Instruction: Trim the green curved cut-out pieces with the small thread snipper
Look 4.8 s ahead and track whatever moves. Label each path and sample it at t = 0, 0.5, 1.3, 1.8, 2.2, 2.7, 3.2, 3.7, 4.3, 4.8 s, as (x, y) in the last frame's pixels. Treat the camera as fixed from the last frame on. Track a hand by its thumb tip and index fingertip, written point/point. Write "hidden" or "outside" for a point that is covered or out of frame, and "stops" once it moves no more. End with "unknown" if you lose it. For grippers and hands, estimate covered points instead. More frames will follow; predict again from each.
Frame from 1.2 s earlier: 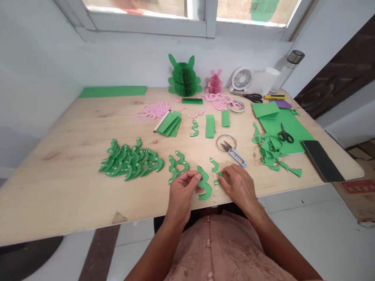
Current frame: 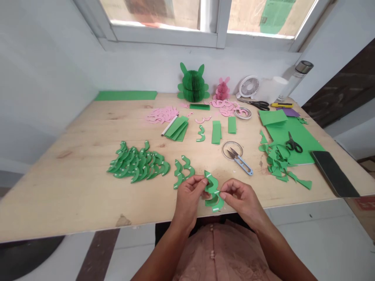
green wavy paper cut-out with white tape strips: (214, 192) (213, 190) (231, 181) (217, 191) (218, 191) (215, 191) (218, 200) (213, 193) stops
right hand: (220, 193)/(222, 195) (219, 193)/(221, 193) (234, 186)/(232, 184) (224, 191)/(223, 185) (223, 188)/(219, 183) (224, 182)/(221, 185) (222, 189)/(223, 194) (218, 186)/(220, 192) stops

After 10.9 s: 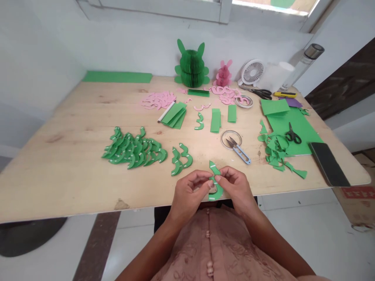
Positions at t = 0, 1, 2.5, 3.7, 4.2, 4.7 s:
green wavy paper cut-out: (216, 181) (215, 180) (212, 171) (209, 171) stops
green wavy paper cut-out with white tape strips: (216, 181) (215, 180) (212, 171) (210, 171) stops
left hand: (214, 183)/(213, 178) (213, 180)/(213, 181) (211, 174)/(211, 173) (210, 172)/(208, 174) (209, 170)/(206, 171) (208, 172)/(209, 174)
right hand: (215, 176)/(217, 179) (218, 170)/(216, 175) (213, 177)/(212, 174) (211, 177)/(209, 172) (213, 177)/(210, 174) (213, 175)/(209, 176)

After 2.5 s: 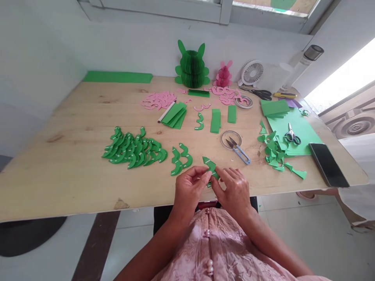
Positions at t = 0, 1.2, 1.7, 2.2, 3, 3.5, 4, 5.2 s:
green wavy paper cut-out: (212, 171) (209, 171) (207, 170) (208, 172) (211, 164) (213, 164) (213, 163) (222, 174)
green wavy paper cut-out with white tape strips: (212, 171) (209, 171) (209, 172) (209, 172) (211, 164) (213, 164) (213, 163) (222, 174)
left hand: (211, 174)/(210, 173) (210, 172)/(207, 174) (209, 170)/(206, 171) (208, 172)/(209, 174) (211, 179)/(211, 176) (210, 180)/(210, 181) (210, 179)/(209, 180) (213, 199)/(213, 190)
right hand: (213, 177)/(212, 174) (211, 177)/(208, 172) (213, 177)/(209, 174) (213, 175)/(209, 176) (218, 169)/(216, 172) (217, 170)/(216, 172) (216, 174)/(214, 176) (224, 182)/(222, 181)

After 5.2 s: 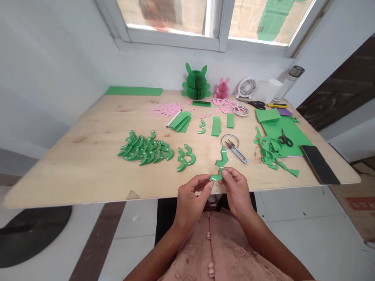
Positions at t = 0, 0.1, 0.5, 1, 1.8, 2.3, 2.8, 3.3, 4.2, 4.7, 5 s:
green wavy paper cut-out: (221, 165) (221, 167) (221, 176) (223, 182) (217, 168) (215, 175) (221, 198) (216, 206) (213, 164) (214, 169) (213, 170)
green wavy paper cut-out with white tape strips: (221, 165) (221, 167) (221, 176) (223, 182) (217, 168) (215, 175) (221, 198) (216, 206) (214, 163) (215, 168) (214, 169)
left hand: (214, 185)/(213, 179) (213, 185)/(213, 181) (209, 192)/(210, 192) (216, 203)/(214, 199) (212, 183)/(210, 183) (214, 190)/(212, 191) (219, 213)/(217, 215) (210, 213)/(209, 204) (214, 168)/(215, 166) stops
right hand: (223, 171)/(221, 172) (223, 173)/(220, 173) (219, 187)/(217, 185) (220, 195)/(218, 193) (216, 179)/(213, 183) (216, 184)/(213, 188) (222, 195)/(221, 202) (218, 195)/(213, 198) (219, 160)/(217, 172) (218, 161)/(213, 169) (218, 162)/(212, 168)

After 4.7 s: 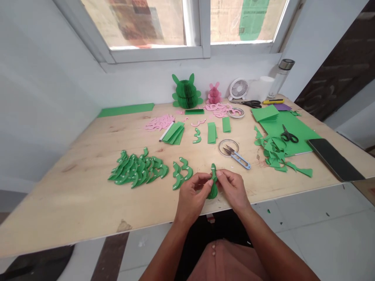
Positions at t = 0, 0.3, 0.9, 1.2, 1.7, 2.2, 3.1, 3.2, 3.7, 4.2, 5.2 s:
green wavy paper cut-out: (213, 182) (212, 183) (212, 184) (212, 183) (211, 187) (209, 187) stops
green wavy paper cut-out with white tape strips: (214, 181) (213, 182) (212, 183) (213, 182) (211, 186) (209, 186) stops
left hand: (213, 182)/(213, 179) (211, 182)/(211, 179) (210, 184)/(211, 180) (214, 188)/(213, 181) (212, 185)/(208, 179) (210, 184)/(204, 176) stops
right hand: (217, 173)/(212, 182) (217, 173)/(210, 181) (215, 176)/(211, 181) (215, 176)/(211, 182) (215, 178)/(210, 180) (215, 183)/(213, 183) (215, 185)/(210, 186) (215, 185)/(211, 186) (214, 185)/(211, 186) (221, 182)/(215, 180) (222, 179)/(219, 178)

